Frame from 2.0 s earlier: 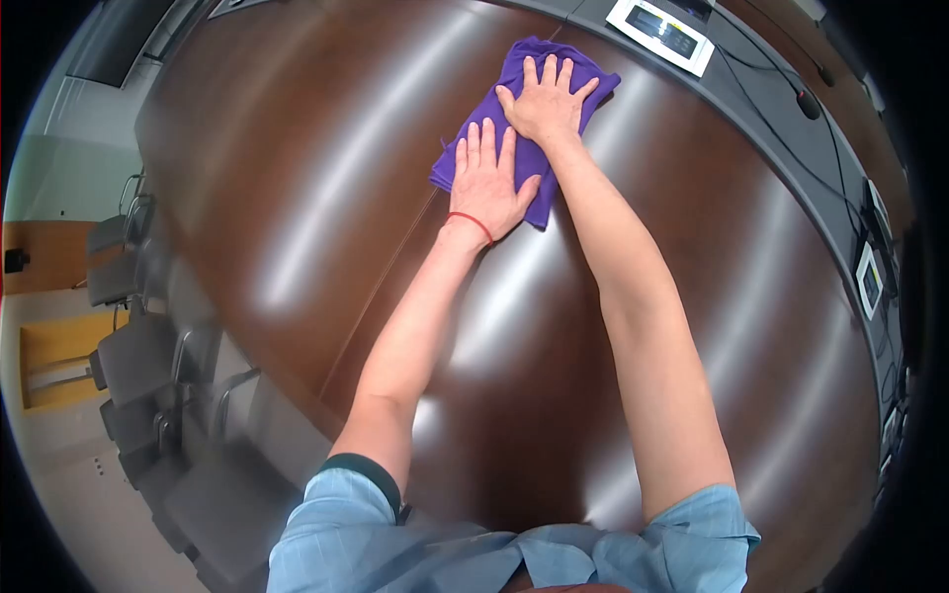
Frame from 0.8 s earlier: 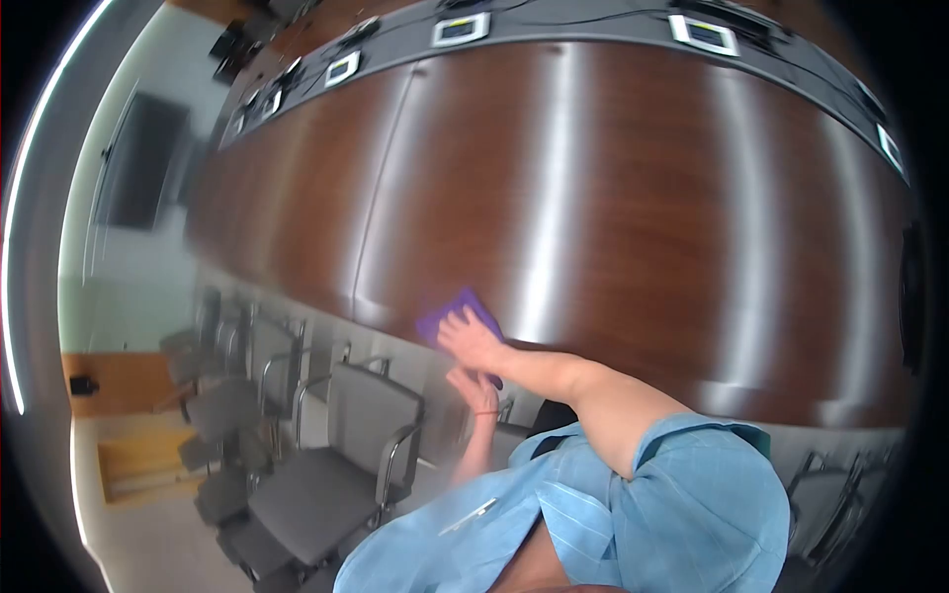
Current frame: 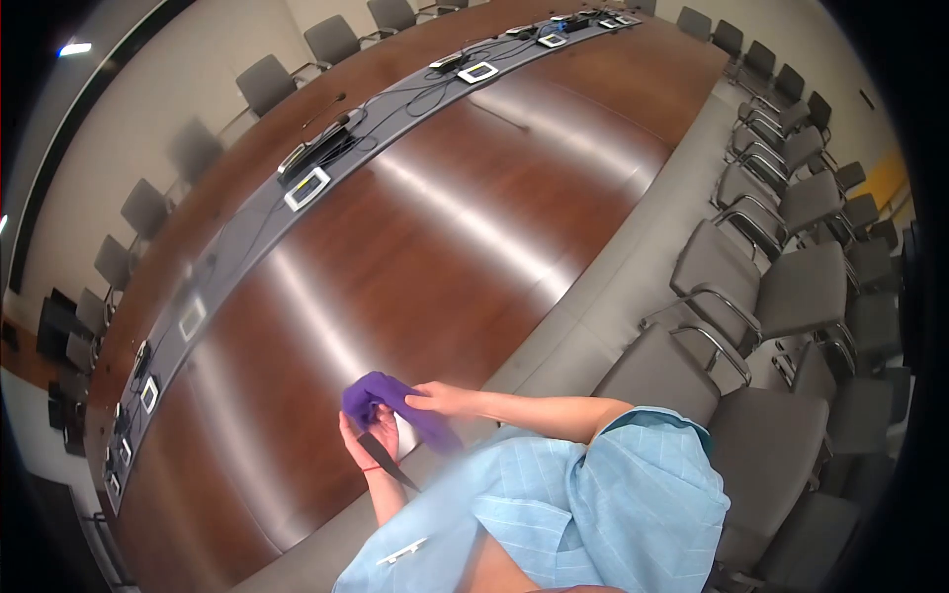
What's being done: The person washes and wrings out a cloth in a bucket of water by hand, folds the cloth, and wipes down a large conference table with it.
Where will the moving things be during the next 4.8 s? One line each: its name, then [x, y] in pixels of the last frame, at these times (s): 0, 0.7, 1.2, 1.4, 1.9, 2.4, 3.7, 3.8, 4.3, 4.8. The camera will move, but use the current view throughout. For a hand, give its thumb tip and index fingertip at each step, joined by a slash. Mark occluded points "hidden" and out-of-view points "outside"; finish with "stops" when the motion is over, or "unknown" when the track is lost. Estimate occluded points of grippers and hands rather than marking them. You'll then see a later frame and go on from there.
purple cloth: [397, 403] [312, 542] outside outside outside outside outside outside outside outside
left hand: [339, 413]/[366, 398] [284, 544]/[284, 522] outside/[267, 592] outside outside outside outside outside outside outside
right hand: [403, 400]/[399, 407] [322, 549]/[327, 547] [311, 541]/[310, 539] [308, 542]/[312, 542] outside unknown

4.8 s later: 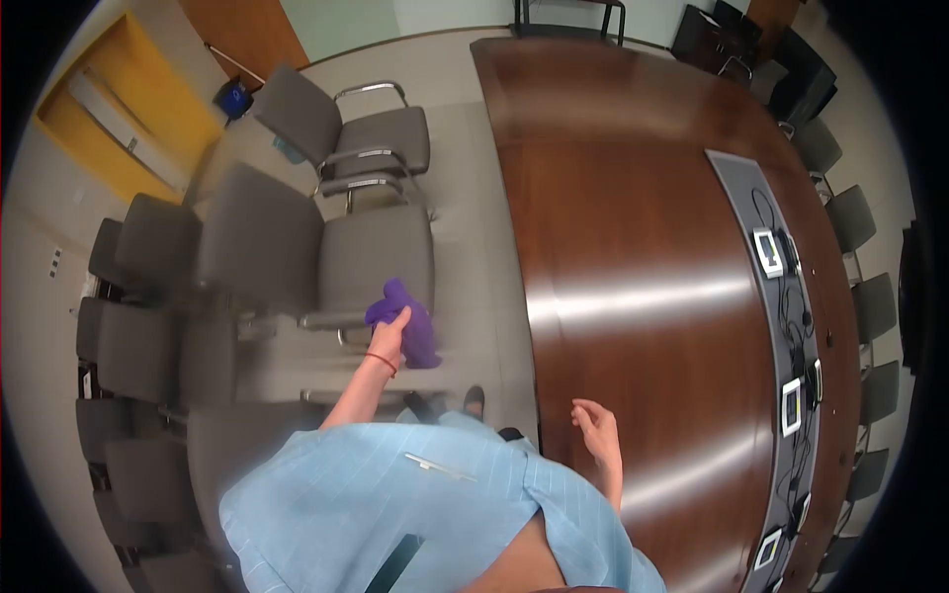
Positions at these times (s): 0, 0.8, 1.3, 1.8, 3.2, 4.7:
purple cloth: [406, 323] [383, 155] [374, 100] [372, 53] [364, 15] [275, 39]
left hand: [407, 306]/[416, 307] [381, 138]/[382, 148] [376, 89]/[376, 98] [374, 44]/[375, 52] [351, 12]/[352, 14] [276, 37]/[267, 41]
right hand: [577, 408]/[574, 403] [538, 152]/[537, 157] [532, 102]/[533, 110] [488, 37]/[487, 42] [378, 12]/[378, 15] [269, 39]/[270, 42]

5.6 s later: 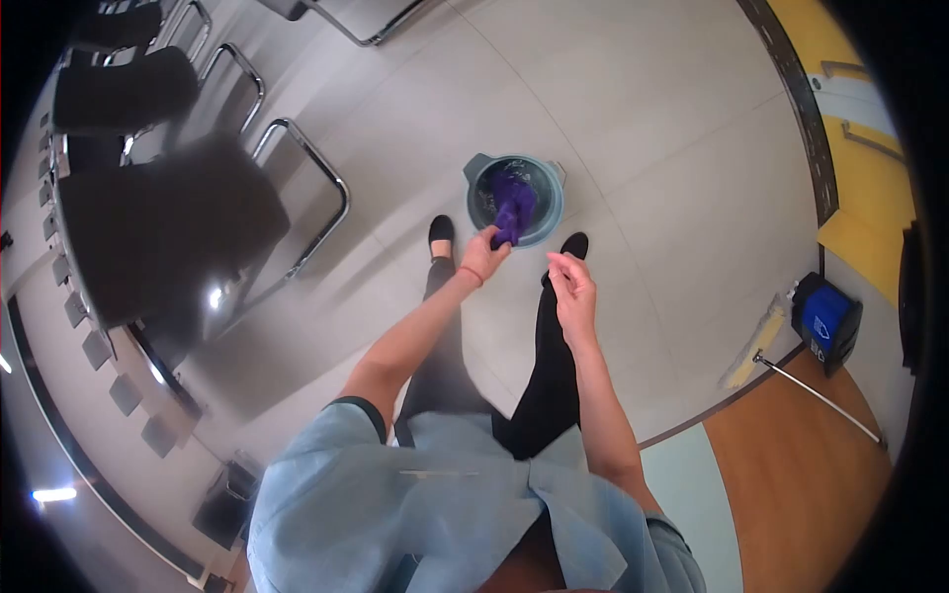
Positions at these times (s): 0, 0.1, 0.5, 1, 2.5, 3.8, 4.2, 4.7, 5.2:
purple cloth: [510, 208] [514, 199] [499, 191] [511, 215] [523, 201] stops
left hand: [509, 244]/[504, 235] [511, 227]/[502, 218] [510, 211]/[509, 208] [524, 241]/[522, 244] [541, 219]/[529, 217] [527, 221]/[521, 209] [528, 201]/[524, 208] [527, 214]/[522, 223] [521, 196]/[513, 199]
right hand: [551, 269]/[548, 256] [553, 258]/[551, 247] [536, 237]/[532, 232] [513, 210]/[504, 217] [538, 212]/[516, 208] [536, 205]/[520, 208] [525, 213]/[514, 207] [529, 211]/[521, 206] [516, 226]/[523, 206]

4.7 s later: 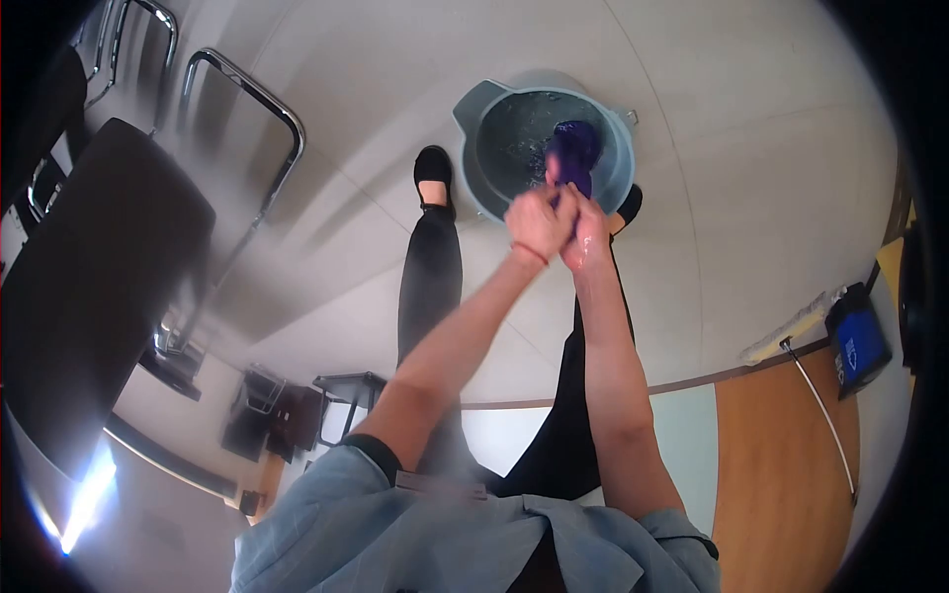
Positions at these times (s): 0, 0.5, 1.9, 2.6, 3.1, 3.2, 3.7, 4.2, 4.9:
purple cloth: [572, 157] [565, 146] [540, 157] [554, 207] [564, 191] [552, 171] [563, 133] [565, 235] [557, 154]
left hand: [570, 192]/[560, 203] [559, 146]/[544, 144] [534, 159]/[516, 147] [560, 250]/[549, 220] [549, 171]/[542, 178] [529, 140]/[517, 131] [550, 159]/[528, 135] [600, 305]/[586, 312] [535, 135]/[513, 107]
right hand: [573, 186]/[560, 168] [549, 210]/[564, 175] [562, 186]/[560, 177] [588, 180]/[556, 190] [574, 185]/[564, 178] [574, 186]/[569, 179] [588, 189]/[585, 185] [579, 171]/[553, 173] [589, 191]/[585, 190]

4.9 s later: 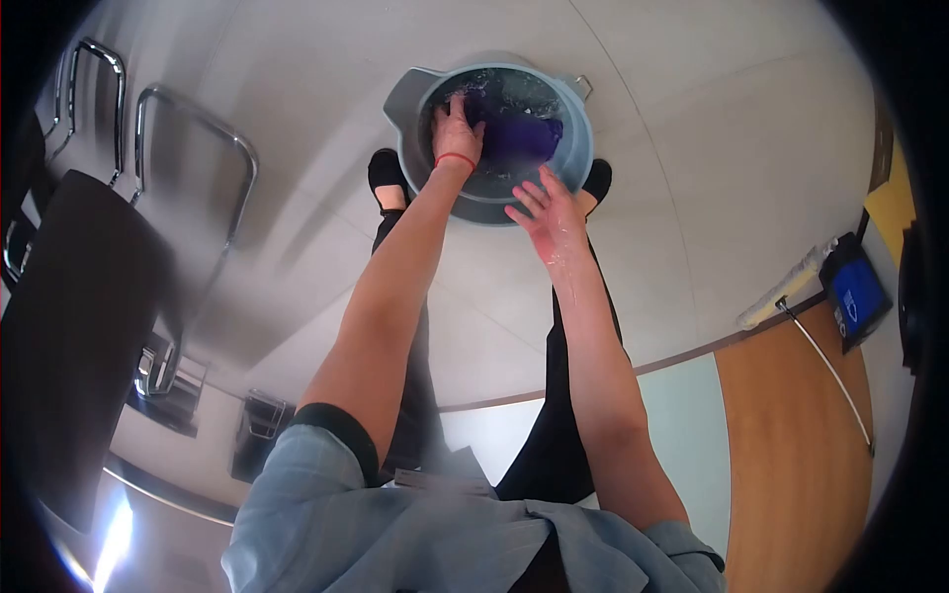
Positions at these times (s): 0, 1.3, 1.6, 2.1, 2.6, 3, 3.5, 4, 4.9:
purple cloth: [509, 135] [498, 157] [513, 127] [502, 187] [491, 236] [502, 218] [504, 220] [503, 183] [495, 244]
left hand: [482, 119]/[455, 94] [482, 104]/[462, 98] [483, 136]/[468, 97] [505, 291]/[519, 247] [519, 354]/[543, 319] [441, 232]/[462, 198] [430, 160]/[487, 136] [524, 129]/[527, 133] [428, 146]/[493, 113]
right hand: [543, 168]/[541, 168] [533, 159]/[530, 159] [524, 169]/[541, 162] [536, 171]/[506, 184] [498, 190]/[476, 205] [518, 173]/[496, 191] [539, 202]/[479, 186] [489, 184]/[488, 212] [535, 245]/[480, 264]

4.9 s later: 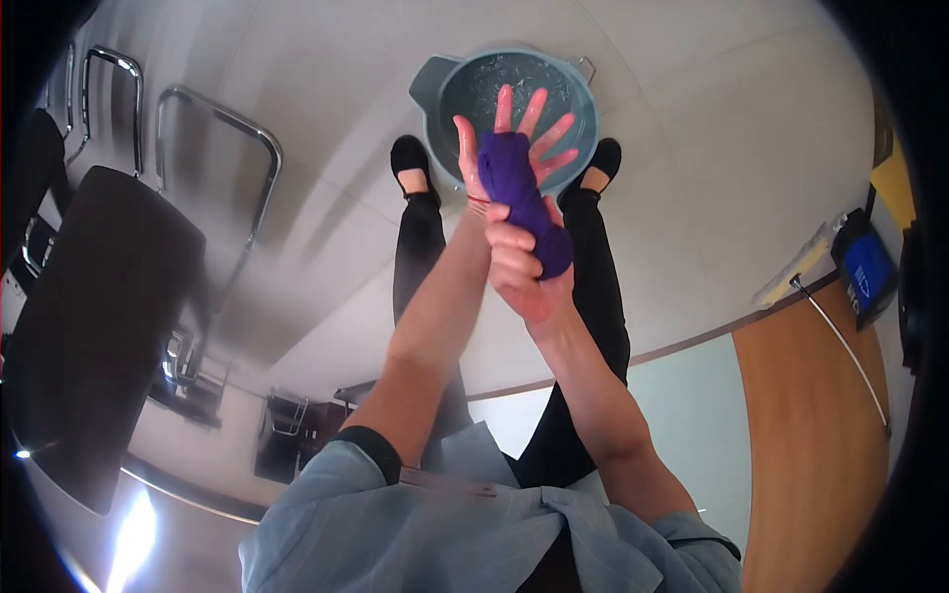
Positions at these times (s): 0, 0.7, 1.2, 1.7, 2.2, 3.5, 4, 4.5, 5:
purple cloth: [520, 200] [525, 156] [516, 193] [535, 355] [562, 522] [519, 539] [526, 477] outside outside
left hand: [454, 119]/[510, 88] [538, 110]/[551, 105] [529, 129]/[533, 154] [456, 406]/[491, 416] [497, 356]/[535, 386] [644, 524]/[654, 507] [627, 431]/[648, 412] unknown
right hand: [556, 198]/[509, 212] [499, 177]/[510, 181] [492, 218]/[508, 208] [568, 274]/[545, 272] outside [464, 546]/[471, 550] [469, 495]/[471, 495] outside outside

